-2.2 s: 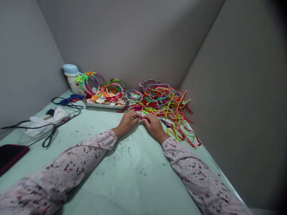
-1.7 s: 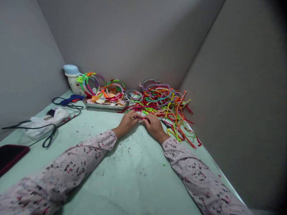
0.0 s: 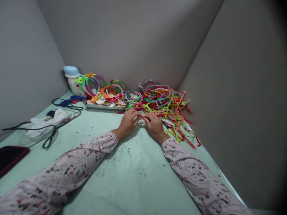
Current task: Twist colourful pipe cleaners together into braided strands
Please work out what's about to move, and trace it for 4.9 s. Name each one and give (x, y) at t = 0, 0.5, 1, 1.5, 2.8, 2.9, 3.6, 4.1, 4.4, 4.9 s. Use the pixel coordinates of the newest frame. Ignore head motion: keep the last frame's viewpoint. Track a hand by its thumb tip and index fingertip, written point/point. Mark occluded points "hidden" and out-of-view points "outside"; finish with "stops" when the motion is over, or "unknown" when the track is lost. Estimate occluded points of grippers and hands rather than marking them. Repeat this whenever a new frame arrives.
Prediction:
pink and green pipe cleaner strand: (141, 115) (142, 115) (139, 108) (139, 108) (142, 117) stops
left hand: (141, 117)/(142, 117) (142, 118)/(142, 118) (136, 111)/(137, 112) (136, 111)/(136, 113) (141, 116)/(141, 120) (141, 116)/(142, 119) (141, 117)/(141, 118) (141, 117)/(143, 119) (142, 117)/(142, 120) (141, 117)/(142, 121)
right hand: (144, 118)/(143, 118) (145, 118)/(143, 118) (145, 118)/(146, 117) (150, 117)/(148, 113) (145, 119)/(142, 117) stops

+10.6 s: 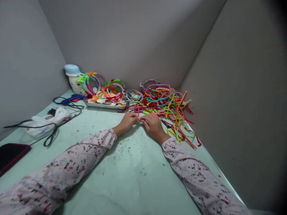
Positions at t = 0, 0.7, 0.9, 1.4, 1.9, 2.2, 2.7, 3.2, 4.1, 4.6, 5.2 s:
left hand: (140, 118)/(138, 121) (140, 118)/(139, 120) (140, 119)/(140, 116) (141, 117)/(143, 116) (141, 117)/(143, 116) (141, 117)/(143, 116) (140, 117)/(143, 115) (141, 117)/(143, 117) stops

